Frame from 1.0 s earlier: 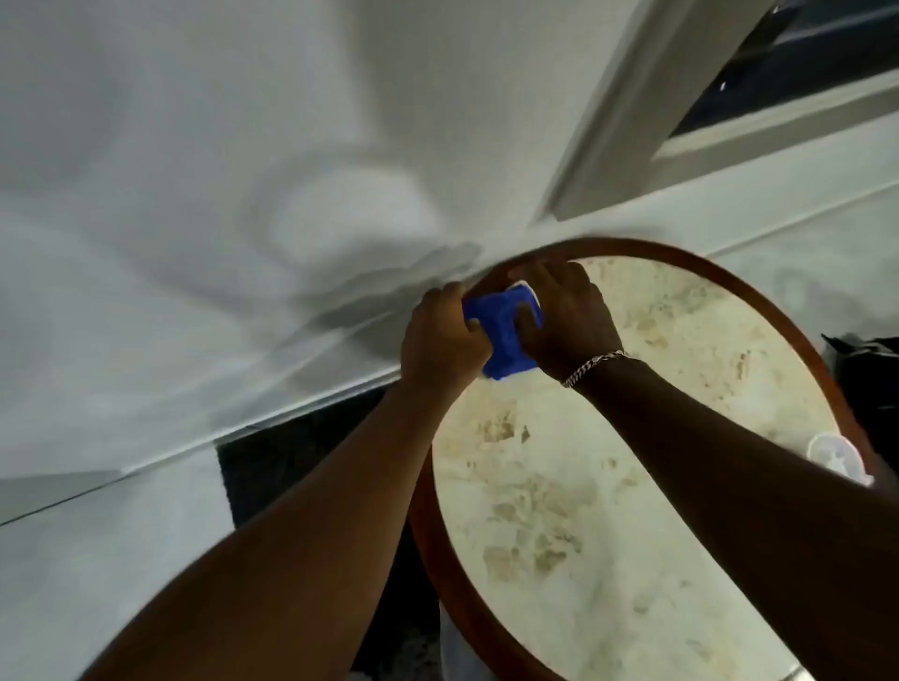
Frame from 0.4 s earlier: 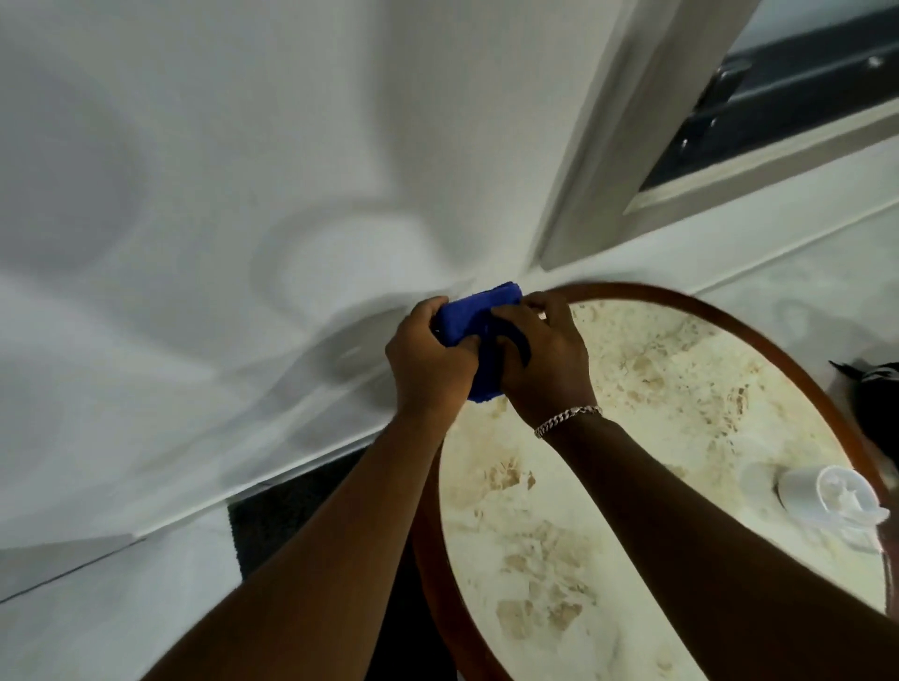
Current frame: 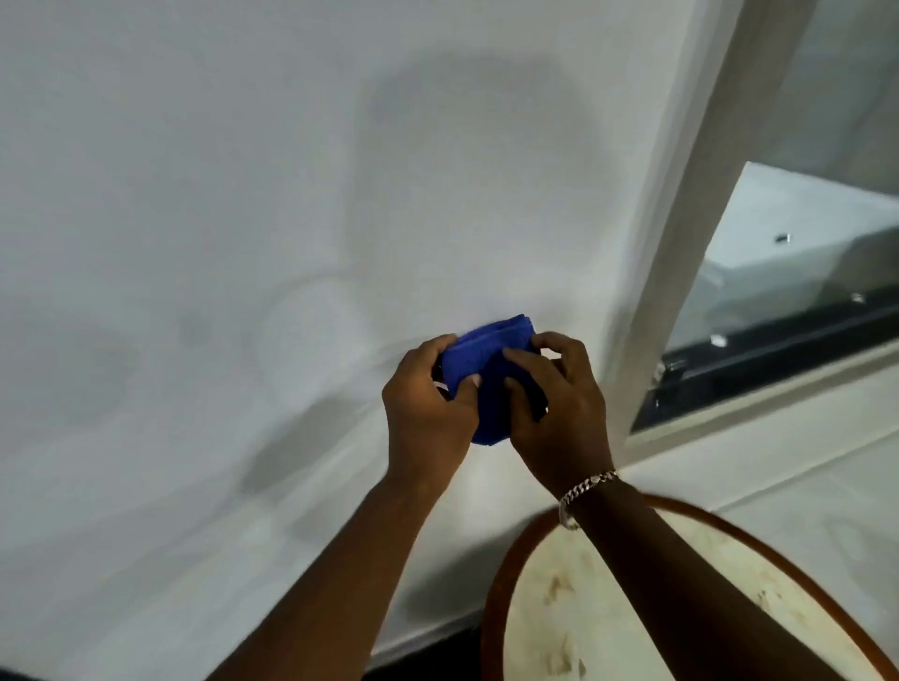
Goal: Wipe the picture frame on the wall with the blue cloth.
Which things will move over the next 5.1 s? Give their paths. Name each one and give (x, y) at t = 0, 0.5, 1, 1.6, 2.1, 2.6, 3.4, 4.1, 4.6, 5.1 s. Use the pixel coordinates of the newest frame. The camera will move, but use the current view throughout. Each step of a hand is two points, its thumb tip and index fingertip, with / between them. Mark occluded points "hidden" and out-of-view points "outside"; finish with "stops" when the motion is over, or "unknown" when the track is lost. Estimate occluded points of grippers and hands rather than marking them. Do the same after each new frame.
folded blue cloth: (490, 375) hidden hidden hidden hidden hidden outside outside outside outside

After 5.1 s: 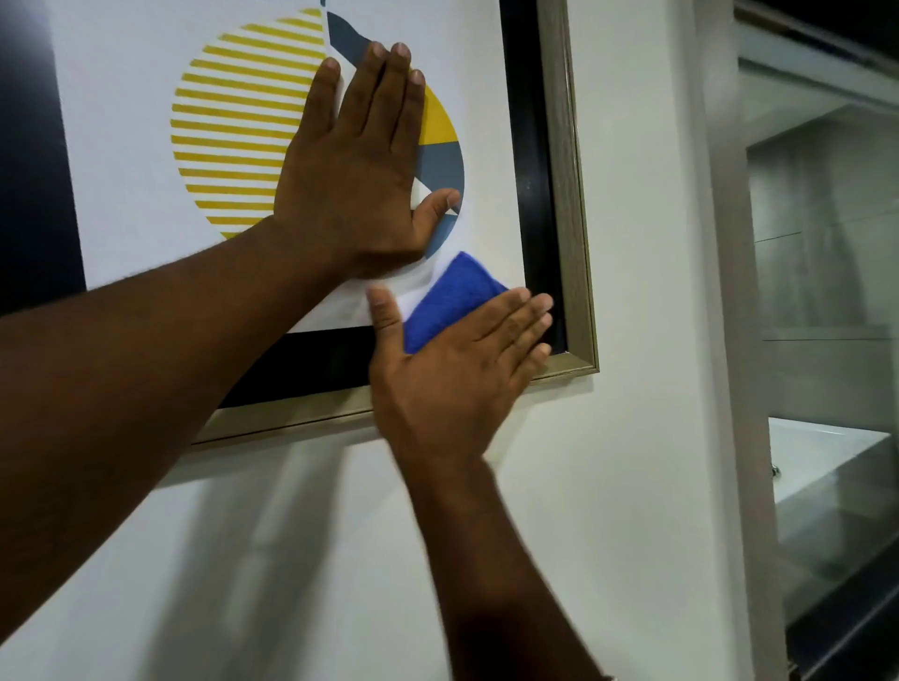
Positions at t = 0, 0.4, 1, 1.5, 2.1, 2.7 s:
folded blue cloth: (468, 320) (499, 316) (508, 323) (429, 340) (518, 317) (675, 536)
left hand: (457, 185)/(414, 55) (456, 182)/(411, 53) (455, 178)/(408, 48) (452, 175)/(408, 51) (526, 319)/(485, 300) (650, 546)/(640, 543)
right hand: (380, 292)/(521, 295) (441, 297)/(562, 297) (448, 308)/(568, 296) (360, 337)/(484, 297) (477, 358)/(563, 293) (694, 551)/(689, 498)

